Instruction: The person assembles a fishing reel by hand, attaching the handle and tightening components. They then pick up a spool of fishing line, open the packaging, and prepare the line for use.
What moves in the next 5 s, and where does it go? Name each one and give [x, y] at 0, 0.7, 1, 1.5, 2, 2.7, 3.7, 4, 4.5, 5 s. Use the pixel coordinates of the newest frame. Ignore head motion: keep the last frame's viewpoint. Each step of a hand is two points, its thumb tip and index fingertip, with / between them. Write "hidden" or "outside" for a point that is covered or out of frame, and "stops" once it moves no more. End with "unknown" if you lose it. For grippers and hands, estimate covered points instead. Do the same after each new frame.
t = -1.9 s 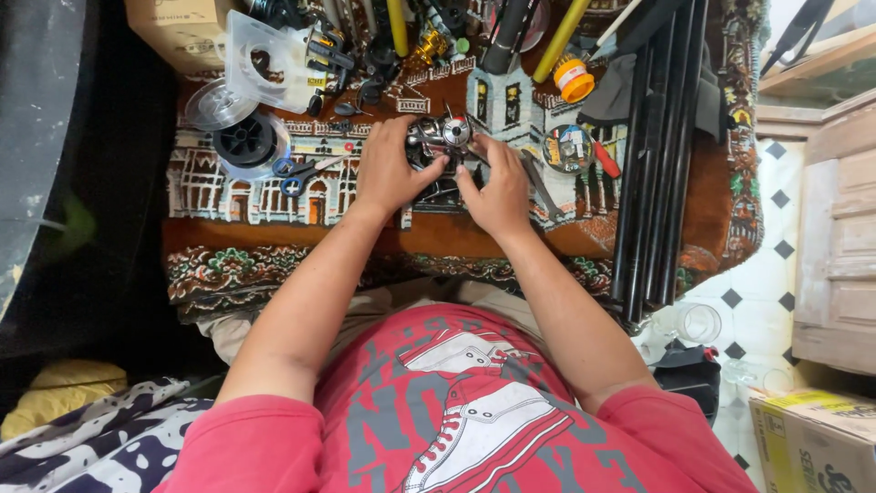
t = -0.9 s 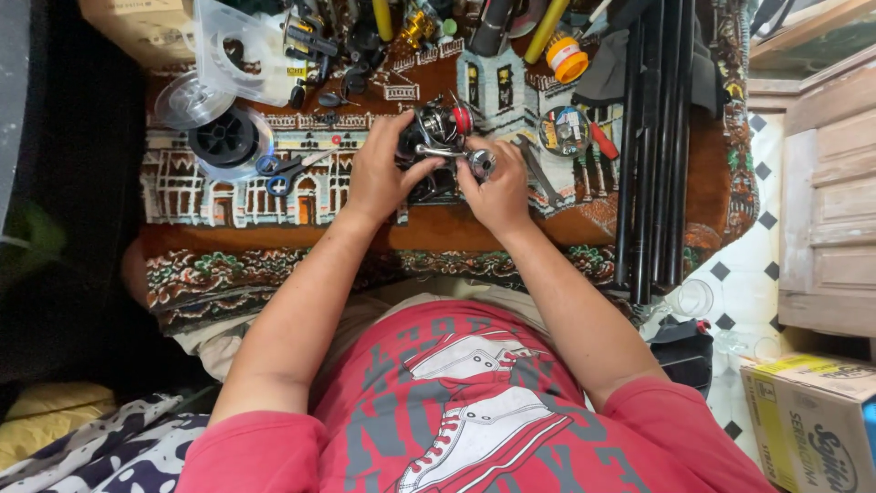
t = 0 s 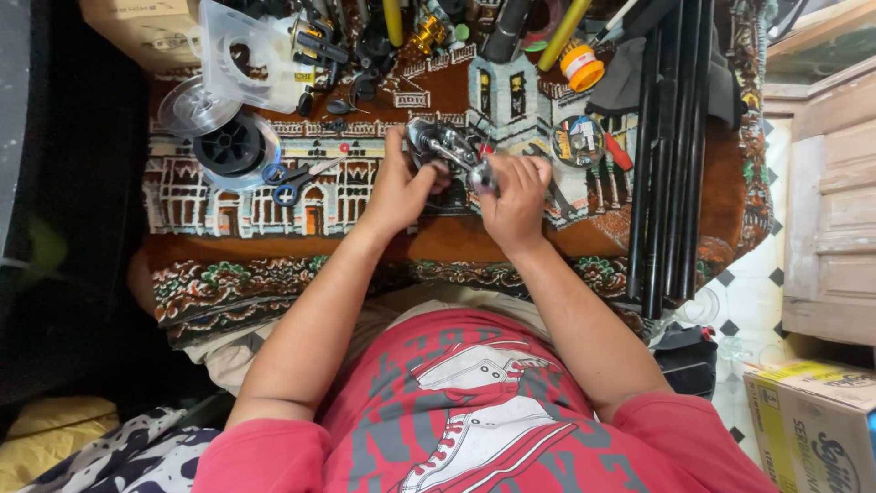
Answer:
silver and black fishing reel with red line: [441, 147] [429, 151] [418, 135] [436, 151] [442, 141] [447, 165] [453, 150] [456, 151] stops
left hand: [434, 169]/[422, 132] [407, 167]/[399, 127] [388, 151]/[381, 124] [404, 164]/[406, 132] [421, 161]/[410, 134] [433, 177]/[416, 132] [404, 127]/[432, 156] [431, 128]/[439, 170] [438, 135]/[439, 174] [435, 129]/[439, 166]
right hand: [476, 172]/[487, 159] [477, 159]/[466, 136] [441, 177]/[446, 162] [480, 141]/[474, 130] [460, 176]/[470, 164] [473, 173]/[484, 161] [469, 174]/[486, 185] [470, 180]/[486, 179] [499, 140]/[503, 133] [481, 191]/[491, 185]

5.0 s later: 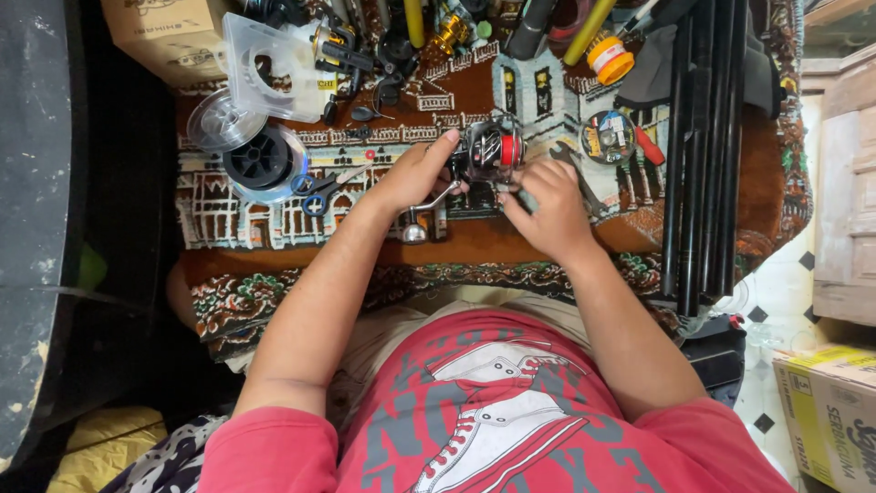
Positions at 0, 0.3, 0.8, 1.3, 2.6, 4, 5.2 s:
silver and black fishing reel with red line: [480, 152] [480, 157] [479, 153] [476, 155] [489, 158] [488, 157] [496, 162]
left hand: [455, 132]/[459, 168] [455, 134]/[463, 168] [452, 130]/[463, 165] [450, 131]/[461, 165] [462, 135]/[461, 181] [467, 142]/[461, 184] [476, 139]/[465, 183]
right hand: [502, 192]/[512, 185] [522, 144]/[524, 135] [504, 185]/[510, 178] [517, 128]/[506, 122] [521, 187]/[531, 170] [528, 131]/[530, 117] [529, 168]/[531, 163]

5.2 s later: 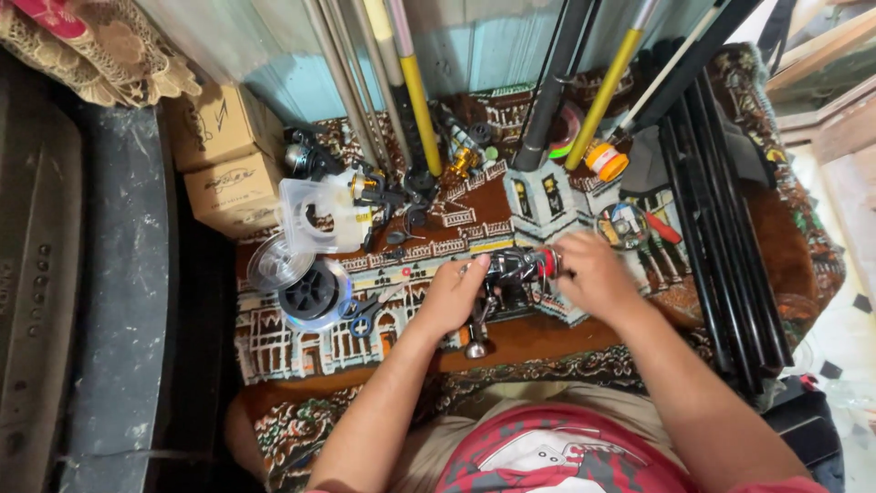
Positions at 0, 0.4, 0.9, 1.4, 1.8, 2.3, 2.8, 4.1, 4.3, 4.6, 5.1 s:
left hand: [492, 256]/[489, 294] [492, 259]/[492, 293] [486, 256]/[486, 294] [475, 254]/[482, 288] [490, 271]/[491, 286] [515, 284]/[521, 294] [518, 290]/[520, 285] [502, 278]/[516, 279] [512, 282]/[519, 284] [512, 282]/[518, 283] [505, 277]/[517, 282]
right hand: [547, 267]/[548, 263] [550, 258]/[552, 249] [548, 282]/[546, 273] [515, 352]/[522, 318] [535, 329]/[533, 321] [569, 307]/[570, 320] [584, 290]/[579, 306] [565, 317]/[562, 322] [582, 283]/[577, 294] [582, 293]/[573, 310] [568, 323]/[559, 334]

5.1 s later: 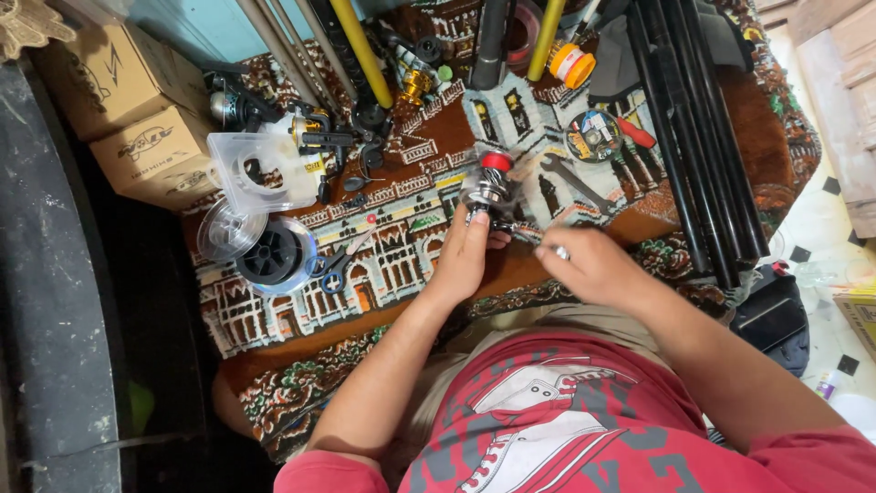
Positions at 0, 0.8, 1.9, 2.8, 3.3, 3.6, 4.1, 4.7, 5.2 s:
clear spool of pink fishing line: [521, 33] [521, 33] [521, 33] [521, 33] [521, 33] [509, 113] [504, 144] stops
left hand: [479, 210]/[492, 213] [480, 214]/[486, 197] [484, 214]/[501, 238] [495, 215]/[505, 234] stops
right hand: [549, 247]/[541, 260] [542, 274]/[540, 281] [546, 225]/[546, 223] [551, 190]/[548, 205] [561, 254]/[549, 267] [549, 259]/[538, 252] [538, 185]/[542, 168] [541, 277]/[542, 259] [557, 227]/[546, 237]

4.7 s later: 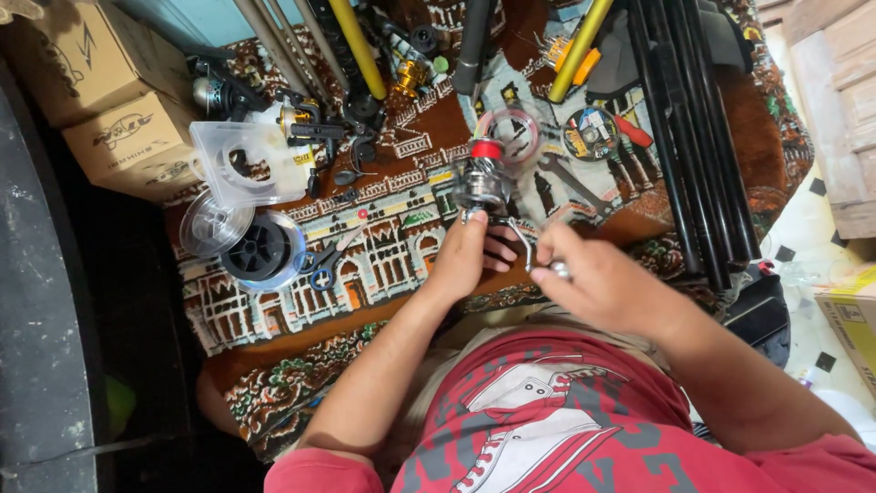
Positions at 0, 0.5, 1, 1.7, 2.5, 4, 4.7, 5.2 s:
silver and black fishing reel with red line: [483, 181] [493, 190] [487, 192] [492, 193] [494, 188] [471, 196] [453, 201] [450, 199]
left hand: [479, 211]/[499, 220] [487, 214]/[501, 222] [485, 214]/[499, 223] [485, 214]/[499, 221] [490, 218]/[501, 224] [439, 203]/[469, 210] [407, 202]/[456, 232] [408, 204]/[443, 245]
right hand: [542, 272]/[543, 255] [561, 223]/[548, 232] [558, 209]/[552, 204] [551, 282]/[538, 278] [567, 209]/[554, 202] [502, 312]/[508, 265] [492, 237]/[486, 171] [478, 227]/[473, 194]

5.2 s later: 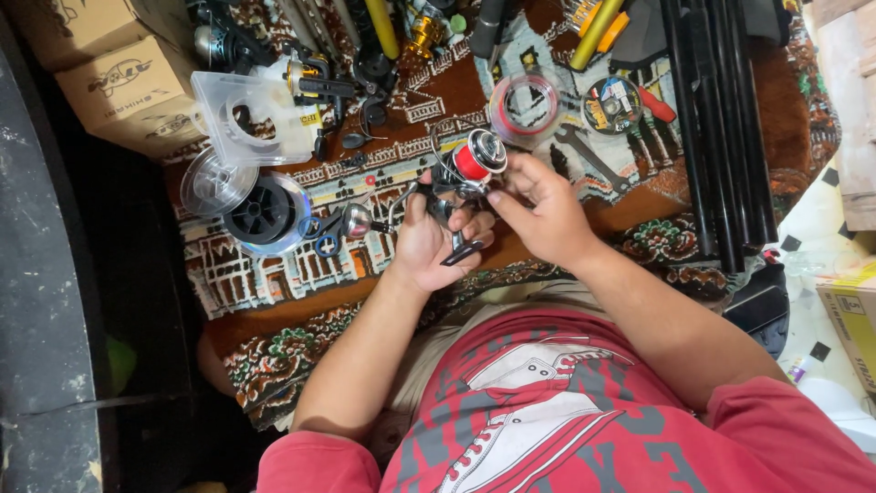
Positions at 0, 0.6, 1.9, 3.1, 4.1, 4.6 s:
silver and black fishing reel with red line: [463, 173] [477, 178] [460, 194] [480, 222] [452, 175] [475, 182]
left hand: [417, 176]/[452, 220] [434, 178]/[475, 212] [400, 172]/[459, 228] [440, 218]/[467, 243] [405, 184]/[453, 207] [443, 201]/[467, 221]
right hand: [490, 204]/[488, 168] [563, 189]/[550, 194] [570, 185]/[578, 194] [540, 208]/[523, 209] [677, 111]/[686, 118] [509, 225]/[518, 167]

